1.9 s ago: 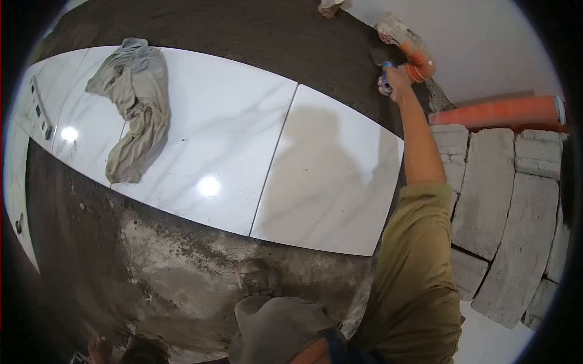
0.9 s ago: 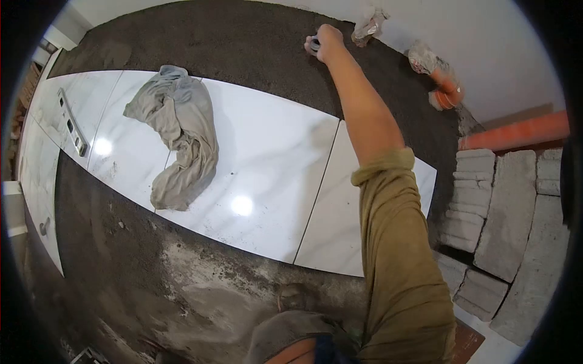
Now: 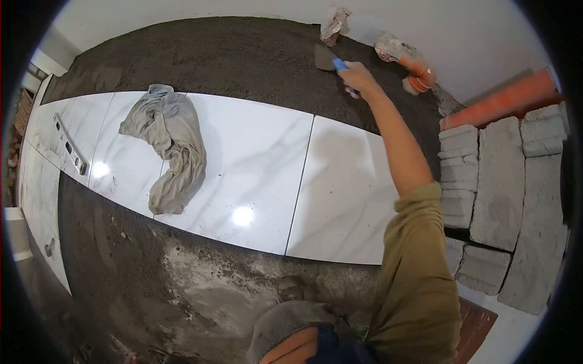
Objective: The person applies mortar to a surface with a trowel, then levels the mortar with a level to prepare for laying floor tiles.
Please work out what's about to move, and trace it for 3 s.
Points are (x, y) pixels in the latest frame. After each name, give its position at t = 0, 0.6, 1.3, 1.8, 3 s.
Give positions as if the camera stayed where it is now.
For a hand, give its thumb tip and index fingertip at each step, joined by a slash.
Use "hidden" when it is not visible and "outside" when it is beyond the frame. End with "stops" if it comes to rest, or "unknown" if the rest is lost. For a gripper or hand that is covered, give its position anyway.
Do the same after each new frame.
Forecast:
trowel with blue handle: (332, 62) (305, 44) (275, 33) (372, 64) (401, 89)
left hand: (136, 351)/(138, 350) outside outside (126, 342)/(124, 338) (138, 345)/(133, 341)
right hand: (339, 72)/(338, 74) (306, 49)/(304, 55) (274, 41)/(279, 45) (379, 76)/(380, 69) (397, 94)/(396, 97)

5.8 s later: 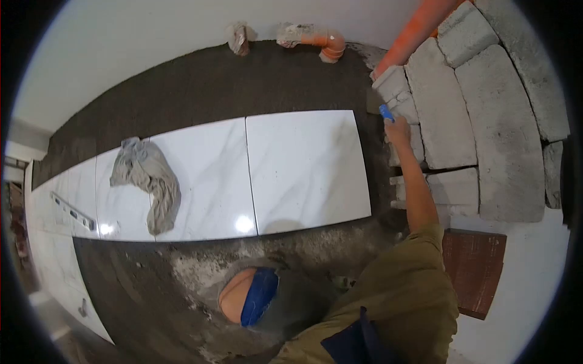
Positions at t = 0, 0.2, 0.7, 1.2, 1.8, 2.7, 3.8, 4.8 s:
trowel with blue handle: (381, 107) (394, 108) (180, 201) (131, 326) (141, 328) hidden (166, 322) (221, 285)
right hand: (391, 122)/(396, 117) (391, 136)/(397, 133) (215, 234)/(197, 214) (127, 337)/(127, 336) (139, 342)/(136, 338) (144, 356)/(144, 353) (181, 340)/(184, 332) unknown

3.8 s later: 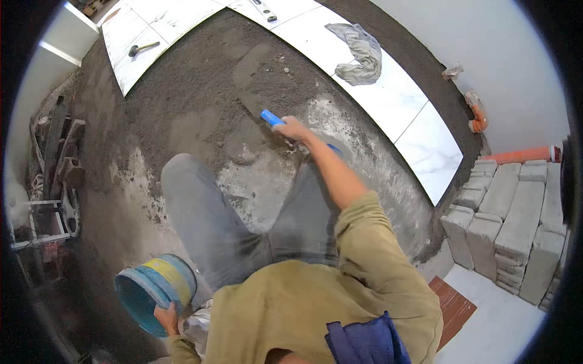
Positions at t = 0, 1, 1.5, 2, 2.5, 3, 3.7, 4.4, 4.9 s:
trowel with blue handle: (261, 114) (328, 145) (328, 145) (328, 145) (317, 137) (338, 127) hidden hidden (422, 200)

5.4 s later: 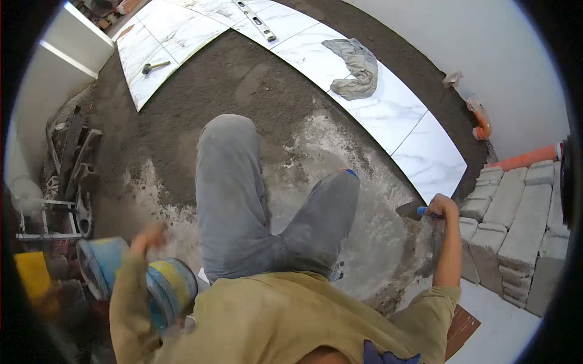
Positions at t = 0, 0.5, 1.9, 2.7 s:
left hand: (169, 233)/(164, 221) (290, 131)/(292, 99) (474, 281)/(455, 286) (512, 278)/(498, 269)
right hand: (427, 214)/(431, 216) (419, 222)/(423, 217) unknown

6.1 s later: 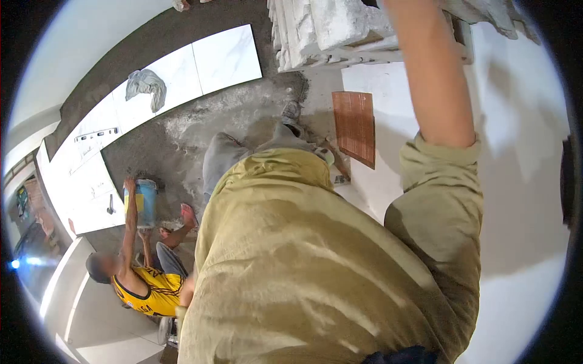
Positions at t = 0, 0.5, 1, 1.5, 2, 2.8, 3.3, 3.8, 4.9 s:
trowel with blue handle: hidden (269, 134) (280, 103) (275, 96) (286, 108) (276, 112) (257, 114) (250, 148) (154, 157)

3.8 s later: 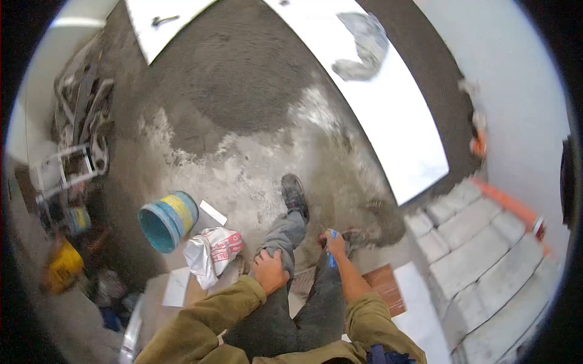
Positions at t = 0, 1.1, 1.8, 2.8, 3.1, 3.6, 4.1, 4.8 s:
trowel with blue handle: (331, 244) (280, 104) (200, 116) (193, 65) (176, 68) (225, 83) (223, 53) (224, 104)
left hand: (285, 272)/(277, 251) (127, 198)/(132, 184) (66, 161)/(68, 168) (142, 107)/(144, 106) (144, 108)/(147, 108) (128, 75)/(131, 72) (137, 69)/(141, 67) (141, 84)/(144, 83)
right hand: (329, 232)/(329, 233) (272, 119)/(279, 124) (195, 115)/(195, 120) (189, 69)/(193, 70) (173, 77)/(180, 74) (227, 77)/(226, 80) (223, 46)/(223, 49) (225, 96)/(225, 101)

